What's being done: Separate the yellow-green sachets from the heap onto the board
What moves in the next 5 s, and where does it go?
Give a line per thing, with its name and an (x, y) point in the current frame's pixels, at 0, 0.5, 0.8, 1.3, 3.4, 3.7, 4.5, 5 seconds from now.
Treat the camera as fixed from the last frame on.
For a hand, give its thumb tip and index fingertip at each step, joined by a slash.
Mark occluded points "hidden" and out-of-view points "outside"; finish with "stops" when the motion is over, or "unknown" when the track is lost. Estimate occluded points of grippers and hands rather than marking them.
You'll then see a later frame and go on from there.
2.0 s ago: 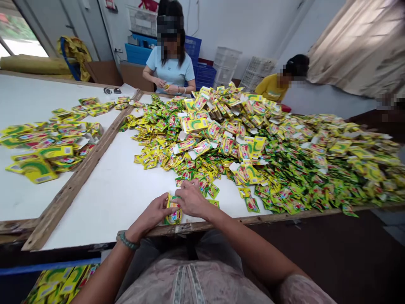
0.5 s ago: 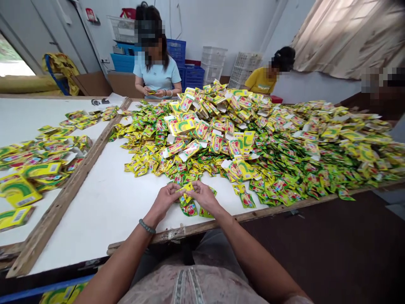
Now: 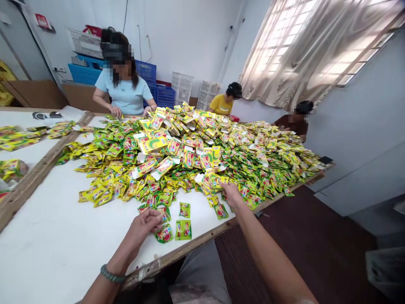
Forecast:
yellow carton: (212, 182) (182, 202) (153, 220) (131, 252) outside stops
yellow carton: hidden hidden (193, 198) (193, 198) (192, 194) (136, 243) (128, 252) (129, 250)
small yellow-green sachet: hidden hidden hidden hidden hidden hidden (147, 212) (137, 220)
left hand: (164, 214)/(161, 216) (168, 213)/(167, 216) (159, 208)/(160, 206) (146, 239)/(146, 228) (90, 216)/(88, 215) (143, 222)/(139, 221) (139, 239)/(140, 230) (139, 229)/(137, 231)

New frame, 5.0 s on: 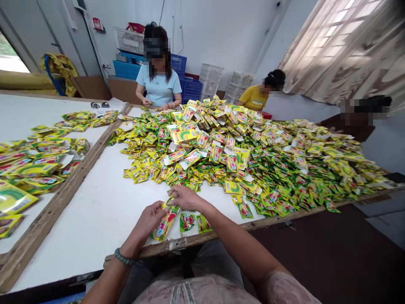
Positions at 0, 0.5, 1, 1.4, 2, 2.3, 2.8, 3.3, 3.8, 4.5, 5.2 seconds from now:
yellow carton: (165, 223) (163, 221) (164, 223) (164, 224) (158, 226) (155, 227) (154, 231) (156, 227) (159, 227) (157, 226) (17, 195)
small yellow sachet: hidden (199, 174) (172, 195) (171, 196) hidden hidden hidden hidden hidden hidden hidden
left hand: (173, 208)/(170, 209) (171, 204)/(168, 207) (172, 209)/(170, 207) (171, 209)/(170, 208) (164, 224)/(166, 210) (160, 228)/(164, 214) (160, 227)/(162, 220) (161, 229)/(164, 218) (163, 227)/(165, 218) (165, 222)/(164, 213) unknown
right hand: (171, 203)/(170, 197) (197, 175)/(196, 172) (180, 197)/(178, 199) (172, 202)/(173, 202) (161, 214)/(163, 212) (160, 220)/(159, 216) (157, 219)/(155, 219) (158, 221)/(146, 208) (158, 218)/(148, 201) (157, 217)/(152, 199) (217, 194)/(210, 185)

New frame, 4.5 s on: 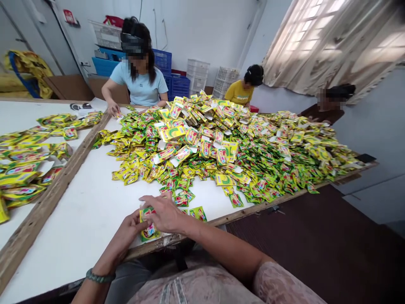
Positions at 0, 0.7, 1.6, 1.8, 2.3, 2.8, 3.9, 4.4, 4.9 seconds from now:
yellow carton: (149, 225) outside hidden hidden hidden hidden hidden hidden hidden
yellow carton: (224, 179) hidden (159, 205) (155, 205) (155, 216) (156, 219) (155, 222) (153, 223) (152, 224)
small green sachet: hidden hidden (181, 184) (181, 184) (165, 195) (165, 198) hidden hidden hidden
small yellow sachet: hidden hidden hidden hidden hidden hidden (182, 176) (165, 191) (160, 200)
right hand: (148, 216)/(141, 199) (207, 188)/(200, 179) (186, 188)/(181, 179) (187, 186)/(183, 179) (171, 195)/(165, 190) (164, 198)/(162, 194) (186, 180)/(184, 173) (167, 194)/(174, 198) (163, 203)/(158, 192)

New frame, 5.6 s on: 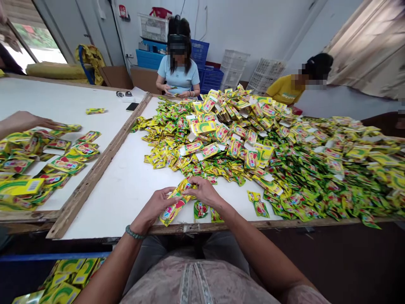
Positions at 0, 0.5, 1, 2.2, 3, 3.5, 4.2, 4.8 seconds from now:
yellow carton: (172, 209) (174, 207) (177, 198) (179, 210) (179, 207) hidden hidden hidden
left hand: (182, 198)/(182, 190) (184, 197)/(184, 192) (181, 201)/(181, 196) (183, 213)/(185, 203) (184, 212)/(185, 207) (88, 166)/(62, 156) (147, 203)/(136, 195) (150, 212)/(149, 201)
right hand: (183, 191)/(189, 189) (185, 188)/(183, 194) (178, 193)/(179, 191) (175, 204)/(179, 201) (180, 198)/(182, 201) (212, 201)/(211, 191) (211, 206)/(212, 192) (240, 204)/(243, 197)

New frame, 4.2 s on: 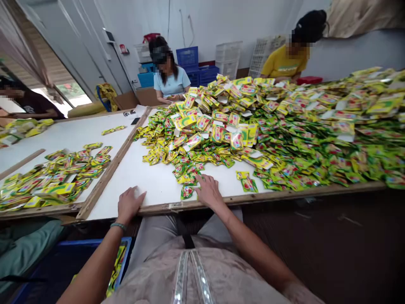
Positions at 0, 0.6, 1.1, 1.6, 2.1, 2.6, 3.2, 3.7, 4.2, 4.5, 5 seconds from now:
yellow carton: (193, 142) (193, 142) (193, 142) (193, 142) (193, 142) (193, 142) (193, 142) (189, 144) (162, 156) (169, 166) (172, 176)
small yellow sachet: hidden hidden hidden hidden (184, 179) (184, 179) (184, 179) (184, 179) (184, 179) (194, 168) (188, 171)
left hand: (144, 192)/(137, 187) (146, 198)/(147, 191) (146, 194)/(142, 186) stops
right hand: (195, 187)/(195, 175) (225, 182)/(230, 176) (228, 180)/(233, 180) (229, 179)/(232, 183) (229, 180)/(232, 181) (229, 181)/(232, 180) (195, 150)/(198, 144) (189, 143)/(195, 139) (170, 180)/(173, 164) (189, 163)/(188, 163) (182, 169)/(186, 170)

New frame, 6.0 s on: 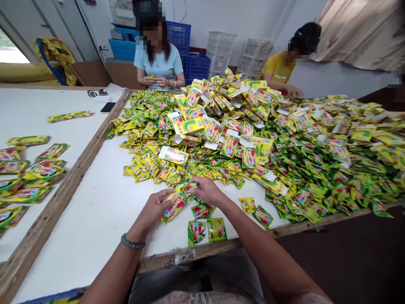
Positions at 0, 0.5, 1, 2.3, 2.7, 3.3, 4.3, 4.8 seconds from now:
yellow carton: (174, 205) (172, 202) (134, 198) (40, 184) stops
left hand: (179, 199)/(178, 191) (175, 193)/(176, 187) (134, 187)/(131, 184) (185, 182)/(180, 187) (183, 185)/(179, 190) (186, 185)/(183, 191) (185, 187)/(181, 179) (183, 180)/(176, 178)
right hand: (187, 191)/(187, 186) (185, 188)/(180, 185) (183, 185)/(182, 178) (188, 181)/(189, 176) (185, 181)/(187, 181) (186, 177)/(185, 180) (184, 184)/(183, 181) (188, 182)/(185, 180)

